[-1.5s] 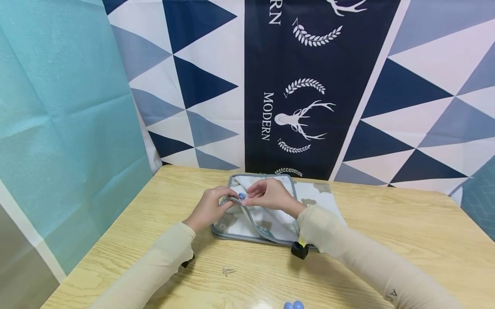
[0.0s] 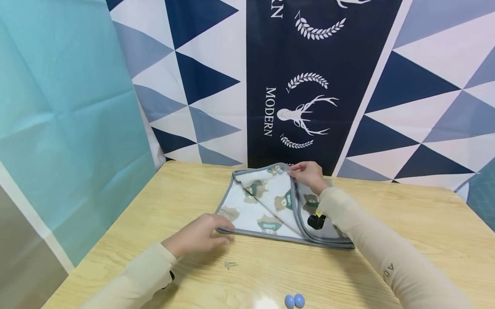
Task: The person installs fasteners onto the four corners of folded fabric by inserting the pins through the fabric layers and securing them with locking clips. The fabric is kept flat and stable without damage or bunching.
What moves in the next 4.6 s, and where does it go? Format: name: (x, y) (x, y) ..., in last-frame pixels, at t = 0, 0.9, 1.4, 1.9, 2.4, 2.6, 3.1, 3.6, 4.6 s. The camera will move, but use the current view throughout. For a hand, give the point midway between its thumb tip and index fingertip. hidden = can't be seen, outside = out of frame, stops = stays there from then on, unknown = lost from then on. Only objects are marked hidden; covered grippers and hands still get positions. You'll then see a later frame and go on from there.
small metal pin: (227, 264) (227, 267) (228, 264) (229, 261) (231, 233) (232, 222) (234, 199) hidden hidden
left hand: (240, 236) (238, 269) (238, 269) (236, 260) (238, 222) (239, 206) (240, 199) (239, 193) (238, 202)
right hand: (297, 171) (247, 220) (244, 231) (244, 221) (244, 197) (246, 192) (245, 190) (243, 193) (291, 292)

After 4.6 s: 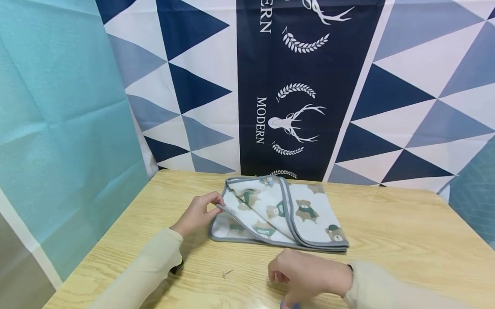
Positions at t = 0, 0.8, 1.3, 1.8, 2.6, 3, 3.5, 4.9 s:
round blue locking clip: (296, 306) (292, 302) (291, 299) (290, 298) (251, 196) (244, 196) (241, 198) hidden
left hand: (232, 208) (235, 211) (235, 211) (236, 211) (241, 209) (241, 206) (242, 204) (236, 208)
right hand: (285, 296) (299, 306) (296, 301) (295, 302) (259, 199) (252, 197) (248, 198) (259, 189)

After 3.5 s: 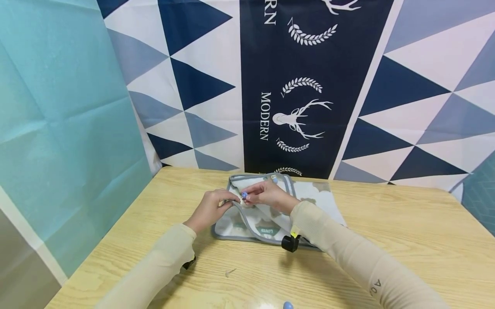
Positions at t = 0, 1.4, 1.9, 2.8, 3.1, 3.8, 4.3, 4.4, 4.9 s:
small metal pin: (230, 272) (230, 272) (230, 272) hidden hidden hidden (227, 207) (230, 202) hidden
left hand: (245, 202) (239, 207) (237, 274) (235, 268) (231, 261) (223, 249) (233, 212) (237, 207) (241, 198)
right hand: (252, 196) (262, 187) (287, 174) (258, 204) (248, 238) (236, 227) (243, 192) stops

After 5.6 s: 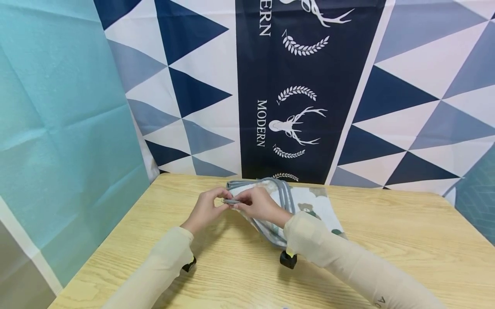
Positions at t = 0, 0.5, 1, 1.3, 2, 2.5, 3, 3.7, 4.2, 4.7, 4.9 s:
round blue locking clip: outside outside (282, 307) (279, 305) (252, 229) (243, 197) (239, 198) stops
right hand: (241, 204) (256, 240) outside (285, 308) (258, 232) (251, 197) stops

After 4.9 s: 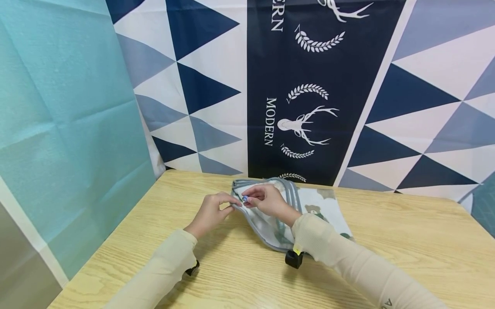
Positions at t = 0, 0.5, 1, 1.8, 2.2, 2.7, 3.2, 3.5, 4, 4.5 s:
round blue locking clip: hidden hidden hidden hidden hidden hidden hidden hidden (240, 216) (234, 232)
round blue locking clip: (245, 198) (244, 201) (241, 203) (231, 222) (231, 230) hidden hidden hidden (230, 229) hidden
left hand: (247, 207) (246, 205) (244, 208) (233, 225) (243, 230) (281, 184) (288, 182) (278, 188) (242, 215) (244, 210)
right hand: (254, 198) (252, 202) (292, 195) (338, 227) stops

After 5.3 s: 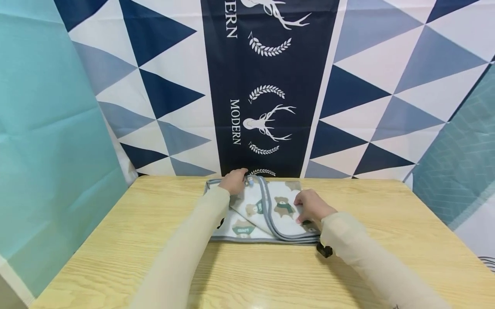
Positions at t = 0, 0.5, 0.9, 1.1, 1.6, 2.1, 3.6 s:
round blue locking clip: hidden hidden hidden (230, 202) (207, 222) (206, 221) hidden
left hand: (255, 174) (259, 182) (242, 195) (231, 201) (204, 217) (230, 201) (261, 185)

